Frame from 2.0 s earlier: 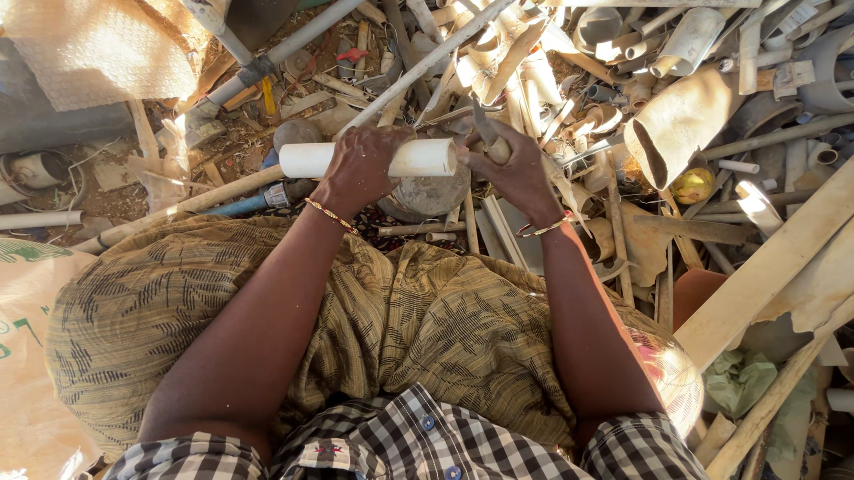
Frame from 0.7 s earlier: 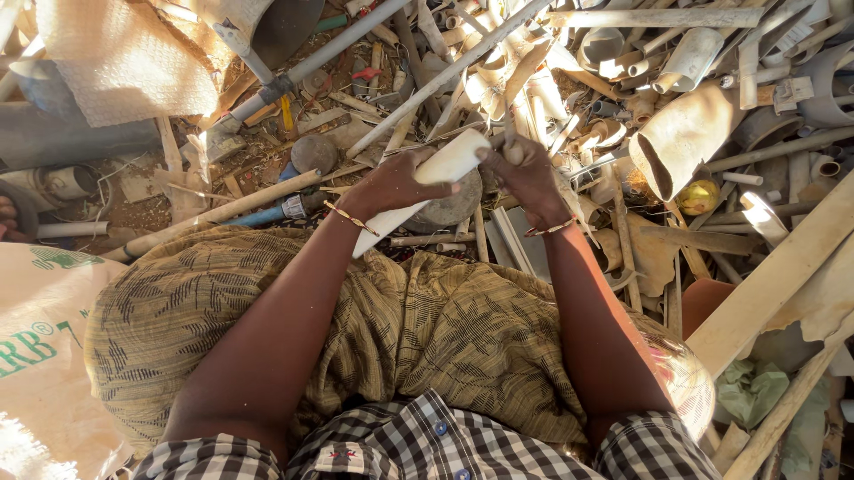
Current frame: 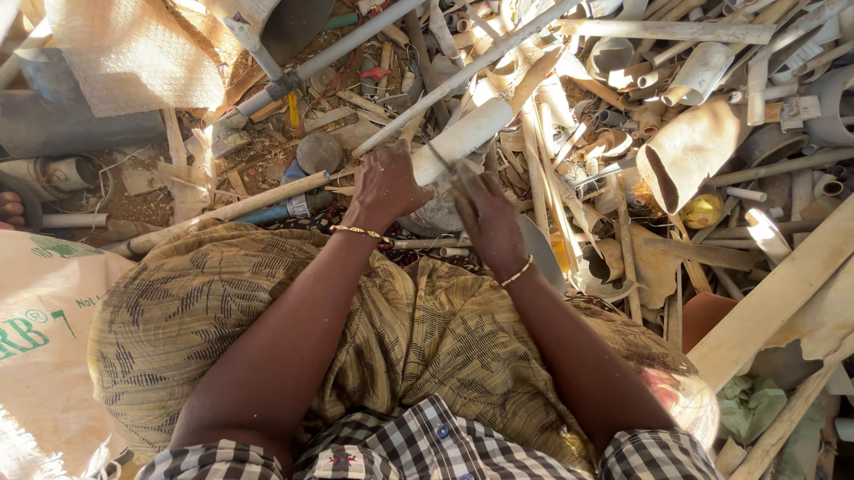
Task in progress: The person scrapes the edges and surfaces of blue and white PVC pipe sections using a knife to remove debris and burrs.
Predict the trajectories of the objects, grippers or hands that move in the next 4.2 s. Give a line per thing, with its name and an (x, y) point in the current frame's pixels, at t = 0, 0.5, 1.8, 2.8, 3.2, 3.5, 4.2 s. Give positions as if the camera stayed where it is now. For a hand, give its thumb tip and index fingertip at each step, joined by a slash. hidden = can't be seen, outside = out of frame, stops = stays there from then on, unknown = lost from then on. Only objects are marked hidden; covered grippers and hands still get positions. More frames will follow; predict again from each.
wide white PVC pipe section: (438, 157) (439, 156) (444, 143) (429, 174) (432, 174) (431, 178) (432, 166)
knife: (450, 169) (487, 148) (532, 126) (468, 171) (479, 161) (481, 156) (450, 176)
left hand: (430, 191)/(403, 142) (426, 190)/(405, 141) (430, 185)/(412, 135) (426, 205)/(411, 177) (427, 201)/(410, 175) (430, 206)/(409, 176) (437, 198)/(421, 161)
right hand: (465, 184)/(465, 158) (488, 172)/(493, 144) (531, 146)/(542, 131) (468, 180)/(474, 165) (460, 185)/(469, 168) (468, 180)/(477, 165) (458, 187)/(467, 169)

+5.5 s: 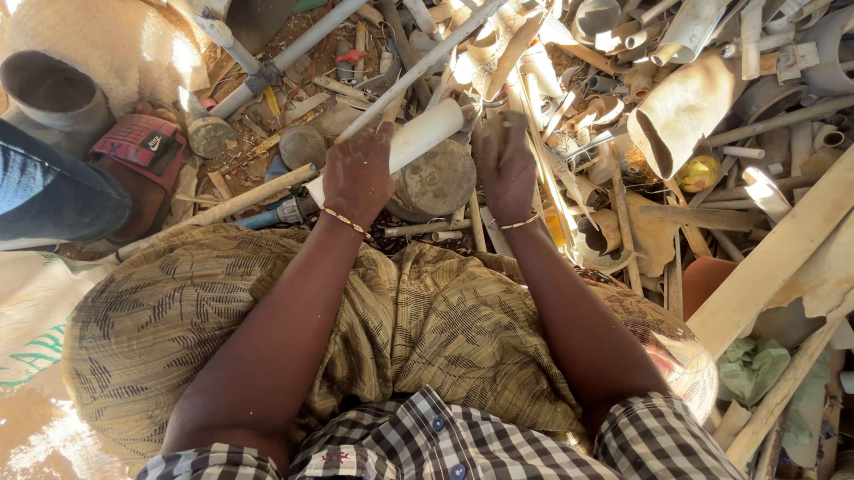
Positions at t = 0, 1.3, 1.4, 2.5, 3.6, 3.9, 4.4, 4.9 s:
wide white PVC pipe section: (388, 153) (389, 159) (398, 149) (412, 143) (393, 135) (396, 140) (393, 134) (413, 91)
knife: (480, 123) (478, 118) (506, 118) (469, 130) (450, 126) (453, 128) (445, 150) (533, 94)
left hand: (384, 166)/(385, 132) (399, 182)/(378, 146) (402, 181)/(381, 144) (400, 190)/(385, 129) (365, 161)/(362, 127) (384, 173)/(365, 120) (368, 161)/(364, 128) (415, 141)/(389, 108)
right hand: (485, 132)/(492, 129) (483, 139)/(482, 133) (530, 131)/(509, 125) (459, 146)/(468, 134) (445, 144)/(456, 141) (447, 139)/(455, 132) (431, 156)/(432, 142) (525, 96)/(530, 89)

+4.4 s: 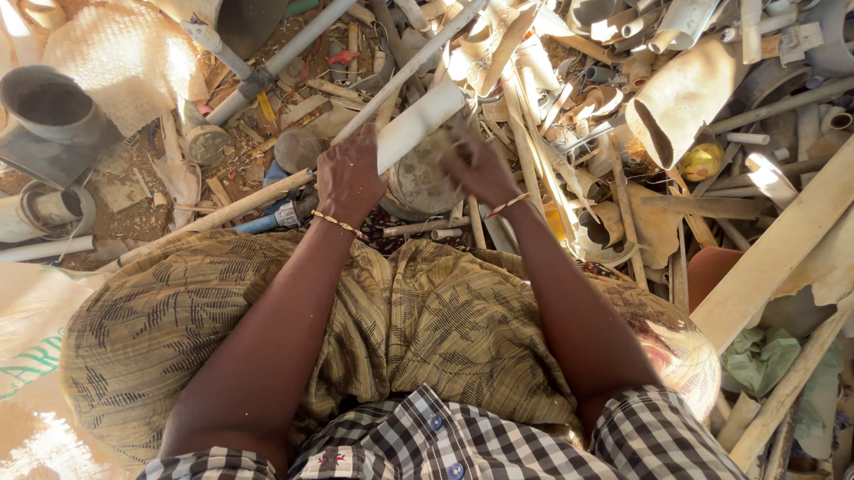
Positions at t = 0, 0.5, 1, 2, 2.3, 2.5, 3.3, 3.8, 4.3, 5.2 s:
wide white PVC pipe section: (398, 139) (417, 95) (440, 172) outside outside outside hidden hidden hidden hidden
knife: (450, 153) (536, 96) (520, 98) (509, 149) (506, 164) (504, 173) (588, 142) hidden hidden hidden
left hand: (373, 166)/(369, 133) (420, 145)/(394, 113) (422, 199)/(434, 153) (128, 327)/outside outside outside outside (430, 88)/(443, 74) (451, 269)/(458, 224) (436, 215)/(432, 203)
right hand: (436, 159)/(436, 146) (528, 99)/(533, 92) (505, 110)/(516, 111) (493, 162)/(502, 157) (496, 184)/(508, 186) (488, 192)/(503, 186) (570, 162)/(596, 142) (581, 165)/(593, 166) (555, 111)/(559, 114) (587, 100)/(604, 105)

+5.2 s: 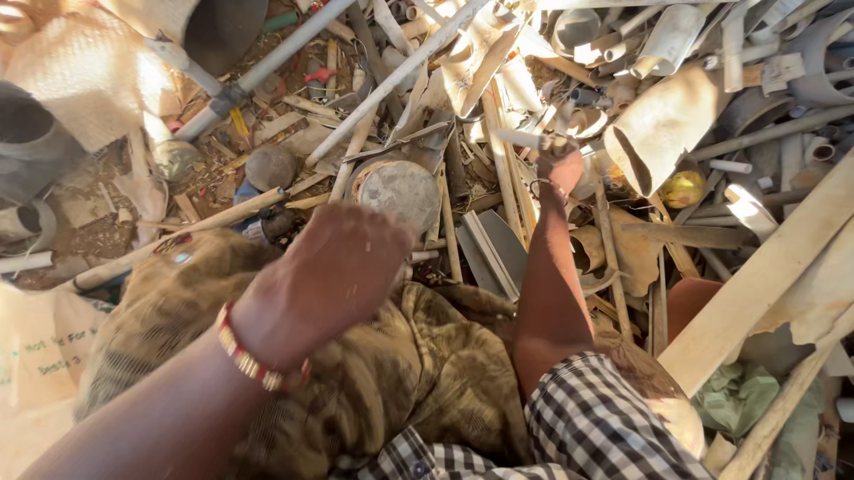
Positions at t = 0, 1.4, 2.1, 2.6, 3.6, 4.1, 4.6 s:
knife: hidden (430, 194) (438, 176) (442, 176) (446, 181) (414, 186) (410, 192)
short narrow cream PVC pipe: (526, 139) (397, 181) (406, 185) stops
left hand: (380, 260)/(378, 247) (400, 213)/(386, 215) (402, 219)/(381, 194) (402, 214)/(376, 201) (408, 213)/(380, 197) (405, 206)/(386, 211) (389, 212)/(383, 175)
right hand: (542, 138)/(558, 143) (431, 215)/(439, 183) (435, 205)/(440, 181) (438, 207)/(445, 181) (430, 213)/(436, 183) (426, 213)/(431, 180) (427, 217)/(431, 188)

